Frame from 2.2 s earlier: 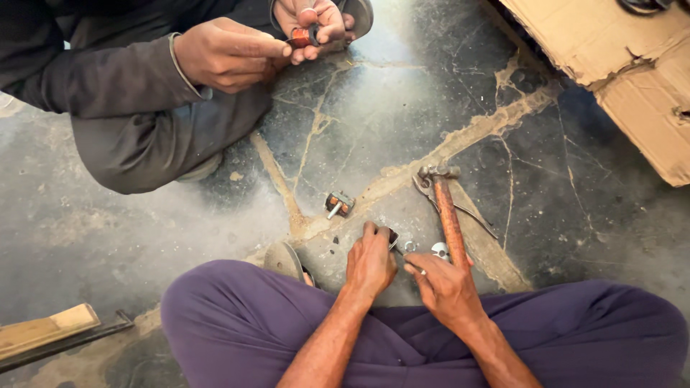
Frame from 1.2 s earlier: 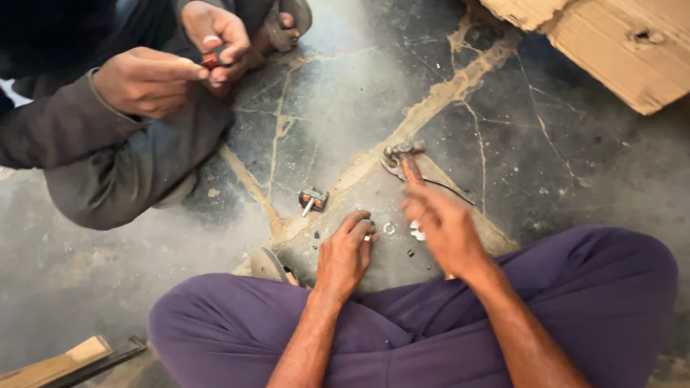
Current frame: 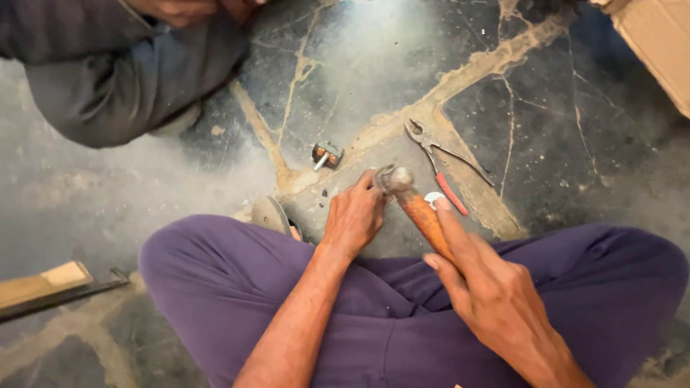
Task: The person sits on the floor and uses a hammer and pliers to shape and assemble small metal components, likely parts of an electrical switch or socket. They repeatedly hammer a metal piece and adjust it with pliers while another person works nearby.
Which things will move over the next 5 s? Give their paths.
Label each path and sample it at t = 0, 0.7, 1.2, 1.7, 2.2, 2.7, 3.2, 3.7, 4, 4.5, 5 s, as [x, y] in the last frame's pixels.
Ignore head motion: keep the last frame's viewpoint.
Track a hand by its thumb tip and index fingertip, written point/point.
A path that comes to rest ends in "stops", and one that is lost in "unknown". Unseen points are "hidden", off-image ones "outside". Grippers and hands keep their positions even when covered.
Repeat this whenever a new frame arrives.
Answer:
ball-peen hammer with wooden handle: [425, 219] [418, 221] [438, 220] [441, 223] [439, 221] [432, 152] [433, 163] stops
thin metal punch: hidden hidden [387, 191] [384, 187] [386, 184] [383, 171] [428, 172] [444, 160] [432, 166] [414, 183] [404, 190]
left hand: [384, 198]/[385, 192] [378, 197]/[385, 187] [387, 196]/[385, 188] [385, 196]/[382, 188] [386, 195]/[384, 185] [396, 185]/[388, 181] [419, 205]/[408, 186] [385, 196]/[371, 177] [384, 201]/[376, 183] [379, 198]/[382, 184] [375, 203]/[380, 184]
right hand: [431, 260]/[445, 201] [424, 258]/[428, 202] [440, 255]/[454, 202] [443, 260]/[460, 208] [442, 263]/[461, 207] [431, 174]/[443, 139] [423, 173]/[418, 169] [449, 150]/[445, 155] [435, 159]/[432, 160] [414, 183]/[416, 179] [403, 193]/[406, 186]

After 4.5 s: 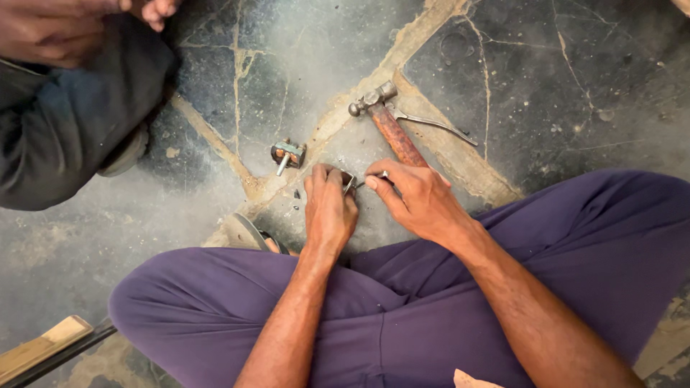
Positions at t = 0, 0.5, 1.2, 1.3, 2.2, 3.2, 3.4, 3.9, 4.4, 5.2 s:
thin metal punch: [371, 180] [362, 189] [361, 196] [360, 197] [362, 203] [345, 181] [356, 186] [344, 182] [348, 184] [351, 185]
left hand: [347, 194]/[347, 179] [344, 200]/[345, 179] [342, 200]/[343, 182] [341, 200]/[342, 181] [358, 202]/[357, 187] [358, 189]/[353, 183] [362, 190]/[356, 184] [356, 184]/[350, 180] [358, 187]/[352, 182] [357, 191]/[353, 185]
right hand: [371, 180]/[373, 174] [362, 193]/[364, 183] [363, 203]/[362, 194] [363, 204]/[361, 194] [368, 210]/[357, 201] [395, 165]/[407, 132] [393, 166]/[404, 135] [355, 186]/[355, 179] [356, 187]/[359, 182] [392, 154]/[399, 130]

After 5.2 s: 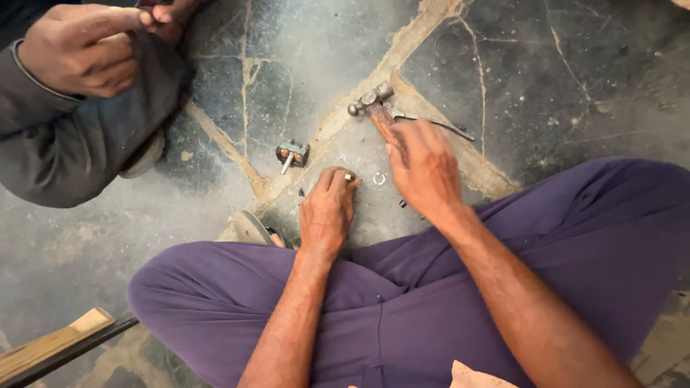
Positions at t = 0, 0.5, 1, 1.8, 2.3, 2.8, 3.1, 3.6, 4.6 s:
ball-peen hammer with wooden handle: [388, 129] [422, 137] [372, 205] [368, 226] [395, 112] [395, 134] stops
thin metal punch: [348, 179] [350, 178] [348, 178] [343, 178] [326, 171] [367, 181] [392, 159] [374, 174] [361, 185]
small dark metal motor housing: hidden hidden hidden hidden hidden hidden [326, 181] [342, 186] [343, 184]
left hand: [354, 185]/[350, 179] [353, 185]/[346, 181] [348, 187]/[341, 182] [344, 198]/[340, 185] [339, 176]/[332, 174] [369, 191]/[360, 185] [346, 188]/[299, 155] [346, 192]/[344, 179] [346, 194]/[344, 178]
right hand: [384, 147]/[389, 124] [409, 144]/[423, 106] [382, 233]/[379, 175] [387, 254]/[370, 203] [400, 138]/[406, 90] [358, 201]/[358, 163] [395, 148]/[393, 148] [376, 174]/[376, 163] [363, 189]/[365, 183]

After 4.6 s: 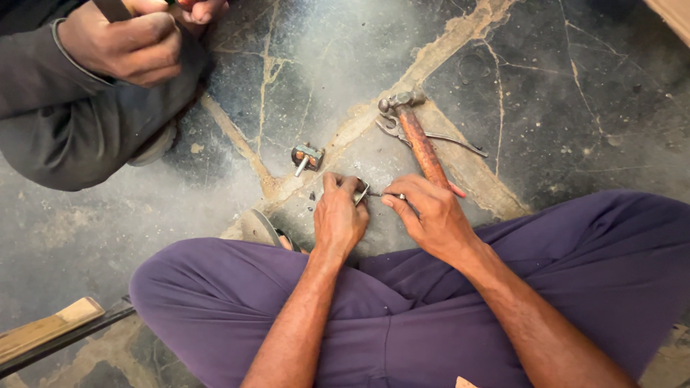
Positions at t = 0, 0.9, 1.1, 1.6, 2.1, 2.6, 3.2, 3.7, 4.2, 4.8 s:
ball-peen hammer with wooden handle: [422, 149] [422, 149] [422, 149] [422, 149] [421, 144] [394, 235] [403, 223] [396, 229] [419, 217] [407, 140]
thin metal punch: [385, 195] [375, 199] [372, 201] [370, 203] [357, 195] [358, 195] [359, 195] [360, 198] [360, 195] [340, 185]
left hand: [361, 202]/[361, 186] [362, 203]/[361, 186] [366, 204]/[354, 181] [365, 207]/[369, 194] [367, 198]/[365, 194] [356, 204]/[356, 197] [363, 202]/[358, 195] [358, 204]/[357, 191] [362, 202]/[359, 197] [354, 183]/[349, 180]
right hand: [387, 200]/[389, 193] [374, 204]/[376, 198] [372, 206]/[372, 200] [370, 214]/[375, 199] [418, 168]/[432, 128] [402, 273]/[406, 210] [410, 264]/[416, 208] [406, 273]/[410, 219] [418, 257]/[433, 201] [416, 169]/[413, 123]

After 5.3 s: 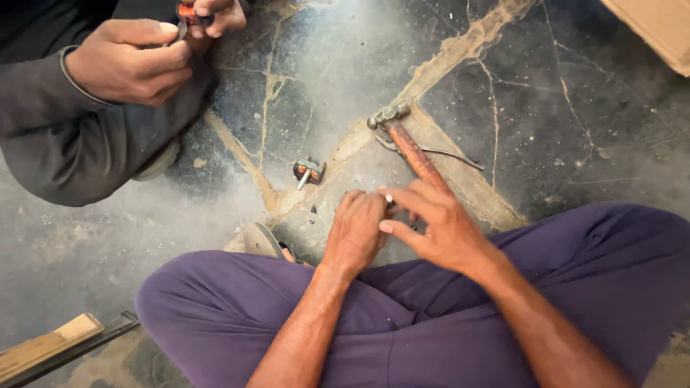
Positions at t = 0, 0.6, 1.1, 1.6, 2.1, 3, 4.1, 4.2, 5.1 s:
ball-peen hammer with wooden handle: [414, 156] [414, 156] [414, 156] [414, 156] [414, 156] [414, 156] [414, 156] [414, 156] [409, 219]
thin metal punch: [387, 200] [426, 193] [409, 199] [417, 197] [393, 205] [382, 204] [369, 199] [370, 197] [365, 191]
small dark metal motor housing: hidden [351, 208] [353, 205] [349, 203] [351, 203] [361, 196] hidden hidden hidden
small silver ring washer: [392, 202] [392, 202] [398, 197] [367, 209] stops
left hand: [387, 217]/[385, 208] [360, 217]/[339, 192] [356, 216]/[351, 199] [349, 215]/[348, 200] [349, 218]/[349, 197] [356, 211]/[358, 193] [368, 203]/[370, 195] [368, 203]/[370, 194] [369, 201]/[361, 197]
right hand: [387, 227]/[386, 192] [433, 197]/[433, 186] [409, 204]/[410, 195] [413, 199]/[414, 192] [401, 210]/[397, 200] [386, 208]/[384, 197] [369, 203]/[378, 200] [373, 207]/[381, 197] [416, 262]/[423, 201]

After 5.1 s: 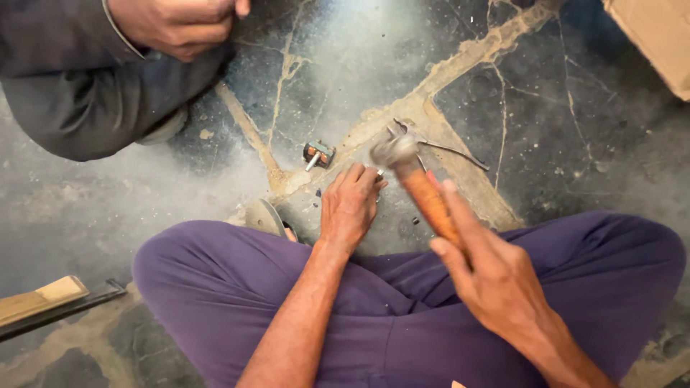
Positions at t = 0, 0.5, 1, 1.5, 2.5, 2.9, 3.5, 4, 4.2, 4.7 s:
ball-peen hammer with wooden handle: [429, 200] [420, 206] [411, 219] [409, 218] [410, 212] [408, 210] [448, 187] [451, 171] [452, 175] [420, 210]
thin metal punch: [379, 175] hidden hidden hidden hidden [369, 188] [371, 182] [372, 181] [374, 181] hidden
left hand: [383, 185]/[375, 181] [376, 189]/[375, 176] [372, 194]/[375, 174] [370, 194]/[372, 170] [372, 188]/[372, 180] [370, 191]/[374, 176] [379, 186]/[374, 183] [381, 186]/[376, 181] [382, 187]/[377, 181] [377, 193]/[379, 178]
right hand: [435, 241]/[451, 180] [433, 245]/[442, 186] [426, 259]/[431, 208] [426, 261]/[433, 207] [425, 257]/[429, 201] [427, 246]/[430, 193] [453, 228]/[468, 177] [453, 203]/[471, 156] [453, 208]/[471, 161] [436, 254]/[444, 199]

